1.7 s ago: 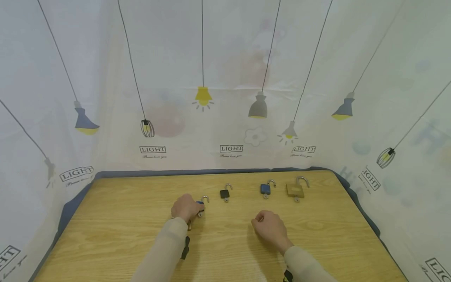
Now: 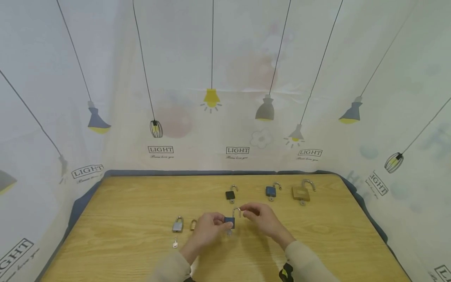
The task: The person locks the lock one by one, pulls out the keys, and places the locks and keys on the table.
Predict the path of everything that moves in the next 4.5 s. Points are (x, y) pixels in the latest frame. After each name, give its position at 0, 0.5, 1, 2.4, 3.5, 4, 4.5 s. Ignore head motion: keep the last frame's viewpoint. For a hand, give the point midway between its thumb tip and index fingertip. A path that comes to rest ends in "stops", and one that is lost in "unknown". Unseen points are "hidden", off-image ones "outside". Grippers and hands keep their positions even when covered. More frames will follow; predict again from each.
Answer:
right hand: (241, 206) (240, 205) (237, 209) (236, 212) (233, 215) (237, 220) (230, 222)

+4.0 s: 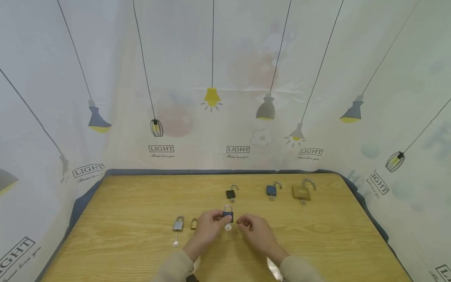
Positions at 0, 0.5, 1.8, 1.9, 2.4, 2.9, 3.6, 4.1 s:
blue padlock: (228, 215) (228, 216) (228, 218) (228, 218) (226, 215) (222, 215) (210, 217) (208, 218)
small silver key: (228, 226) (229, 227) (230, 229) (230, 229) (230, 230) (230, 234) stops
left hand: (231, 213) (232, 213) (232, 214) (232, 214) (229, 211) (225, 211) (213, 216) (212, 218)
right hand: (237, 219) (231, 221) (231, 223) (231, 224) (232, 227) (232, 232) stops

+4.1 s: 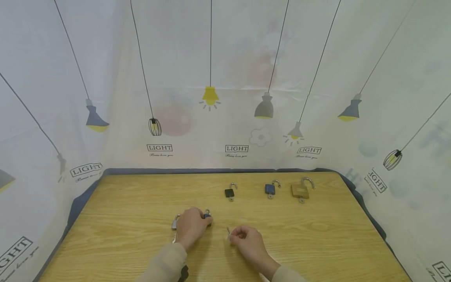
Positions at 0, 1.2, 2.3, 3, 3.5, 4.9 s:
small silver key: (230, 234) (227, 237) (207, 235) (205, 234) (205, 236) hidden
left hand: (210, 217) (206, 218) (191, 208) (192, 209) (192, 210) (220, 203)
right hand: (231, 232) (228, 235) (211, 234) (208, 233) (210, 233) (259, 215)

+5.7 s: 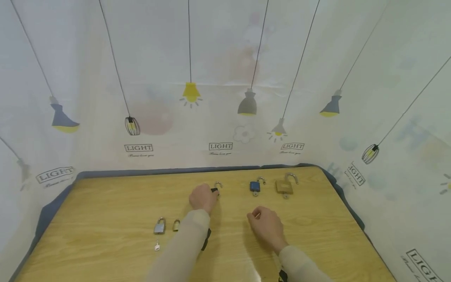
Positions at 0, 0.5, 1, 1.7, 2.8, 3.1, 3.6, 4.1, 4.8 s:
black padlock: (214, 191) (217, 192) (217, 198) (217, 197) (218, 218) stops
small silver key: hidden hidden hidden (218, 207) (219, 228) stops
left hand: (215, 193) (215, 193) (217, 198) (219, 197) (219, 215) stops
right hand: (249, 213) (248, 214) (247, 214) (243, 208) (230, 198) (228, 199) (223, 202) (218, 203) (216, 204)

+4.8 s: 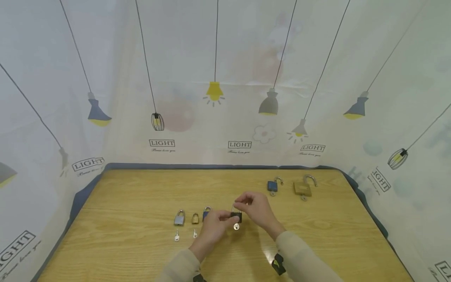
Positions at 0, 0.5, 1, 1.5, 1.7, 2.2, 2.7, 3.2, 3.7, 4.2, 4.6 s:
right hand: (235, 201) (236, 203) (236, 202) (237, 202) (240, 199) (240, 216) (234, 216) (234, 216) (234, 217) stops

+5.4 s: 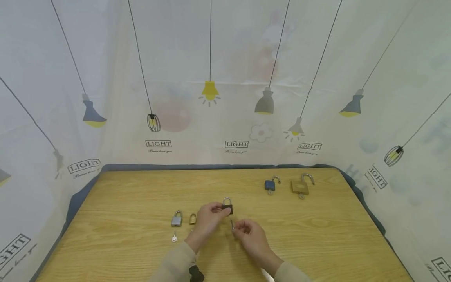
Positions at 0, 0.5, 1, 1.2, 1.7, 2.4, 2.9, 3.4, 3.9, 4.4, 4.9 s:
black padlock: (227, 209) (219, 209) (218, 213) stops
small silver key: (233, 226) (235, 228) (235, 229) (235, 229) (235, 230) (235, 230) (231, 232) (221, 230) stops
left hand: (229, 205) (222, 205) (220, 211) (220, 211) (221, 212) (220, 214) (212, 208) (203, 210) stops
right hand: (233, 225) (236, 227) (236, 227) (236, 228) (236, 229) (235, 229) (232, 230) (223, 228) stops

